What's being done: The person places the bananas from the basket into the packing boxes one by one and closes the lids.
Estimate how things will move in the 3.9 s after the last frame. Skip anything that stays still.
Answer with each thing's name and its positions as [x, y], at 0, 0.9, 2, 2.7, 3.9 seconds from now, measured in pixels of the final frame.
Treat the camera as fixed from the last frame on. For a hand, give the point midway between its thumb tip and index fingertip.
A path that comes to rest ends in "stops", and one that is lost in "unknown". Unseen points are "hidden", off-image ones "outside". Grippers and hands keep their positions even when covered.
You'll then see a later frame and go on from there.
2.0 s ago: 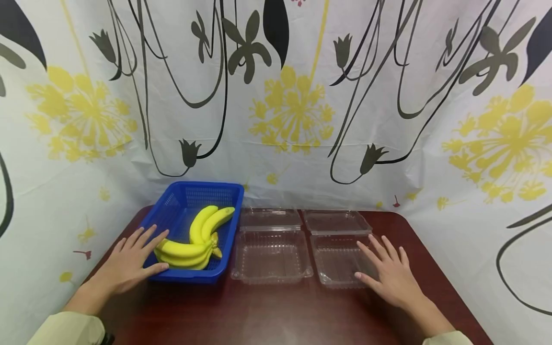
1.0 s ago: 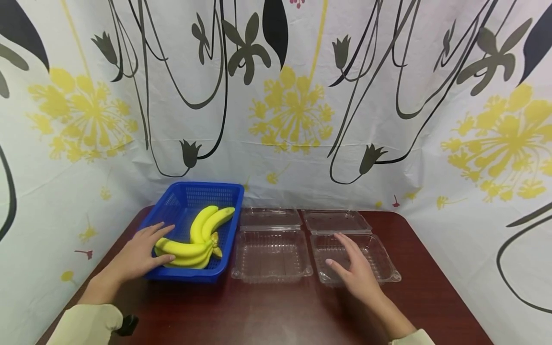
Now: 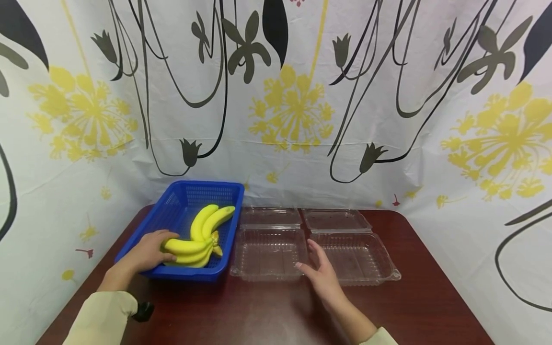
bunch of three yellow bananas: [188, 252] [190, 251] [204, 227] [235, 216] [274, 239]
left hand: [183, 248] [184, 250] [195, 228] [229, 217] [269, 237]

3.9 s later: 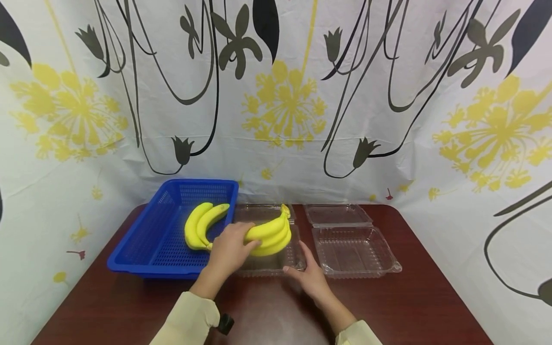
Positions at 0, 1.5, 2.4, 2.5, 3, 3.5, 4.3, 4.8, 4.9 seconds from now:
bunch of three yellow bananas: [268, 236] [269, 255] [264, 256] stops
left hand: [263, 234] [260, 244] [240, 252] stops
right hand: [297, 254] [296, 255] [304, 232] [304, 228] [305, 211] [309, 209] [314, 211] stops

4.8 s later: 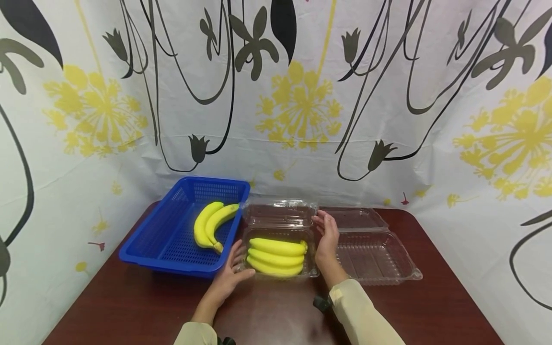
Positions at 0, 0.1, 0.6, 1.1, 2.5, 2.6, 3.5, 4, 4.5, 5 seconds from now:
bunch of three yellow bananas: [277, 258] [277, 258] [277, 258] [277, 258] [276, 252] [276, 251] [277, 248] [276, 239] stops
clear plastic clamshell box: [278, 242] [278, 244] [278, 249] [278, 250] [277, 247] [277, 246] [278, 243] [277, 234] stops
left hand: [252, 254] [252, 254] [252, 255] [249, 251] [249, 251] [249, 250] [250, 248] [250, 241] [257, 245] [264, 243]
right hand: [328, 214] [329, 215] [331, 228] [319, 239] [318, 248] [319, 248] [320, 247] [317, 242] [315, 243] [320, 238]

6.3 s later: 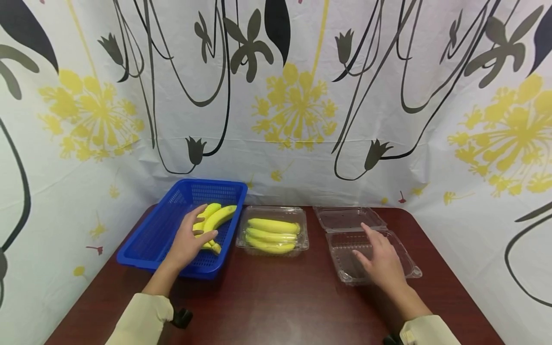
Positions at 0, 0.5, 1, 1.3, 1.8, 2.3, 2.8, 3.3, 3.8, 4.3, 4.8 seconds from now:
bunch of two yellow bananas: [210, 222] [210, 222] [210, 222] [209, 224] [211, 224] [210, 224] [208, 224] [207, 203] [226, 188] [261, 197] [279, 207]
clear plastic clamshell box: [364, 248] [364, 248] [364, 248] [362, 249] [358, 249] [354, 248] [350, 249] stops
left hand: [217, 217] [210, 218] [212, 224] [211, 228] [211, 226] [205, 221] [205, 218] [202, 202] [221, 189] [254, 197] [272, 208]
right hand: [363, 239] [385, 236] [402, 240] [402, 245] [403, 251] [398, 251] [394, 253] stops

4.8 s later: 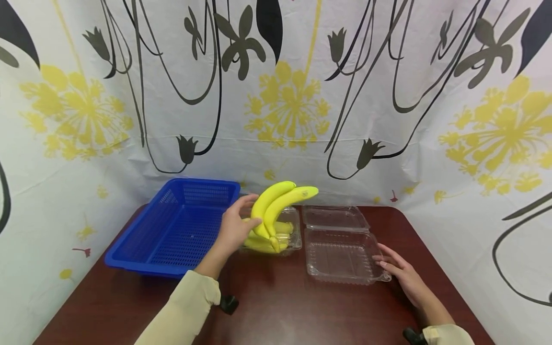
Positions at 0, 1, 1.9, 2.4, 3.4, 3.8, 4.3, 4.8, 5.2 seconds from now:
bunch of two yellow bananas: [272, 207] [302, 219] [330, 233] [337, 244] stops
left hand: [265, 208] [293, 226] [323, 232] [329, 238] [325, 236] [324, 236] [326, 237] [319, 246] [315, 256]

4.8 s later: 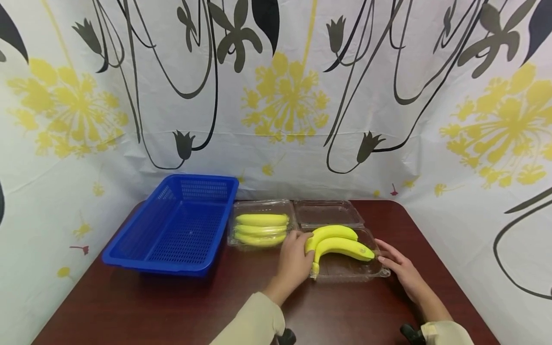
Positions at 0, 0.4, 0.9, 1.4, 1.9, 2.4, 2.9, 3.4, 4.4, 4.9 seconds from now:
clear plastic clamshell box: [338, 244] [338, 244] [339, 244] [339, 245] [340, 242] [342, 245] [346, 251] [346, 254] stops
left hand: [318, 242] [314, 252] [313, 254] [314, 256] [314, 257] [315, 257] [314, 257] [312, 257] [313, 252] [316, 257]
right hand: [383, 249] [383, 247] [384, 229] [375, 211] [382, 210] [389, 212] [396, 215] [392, 220] [363, 238] [363, 239]

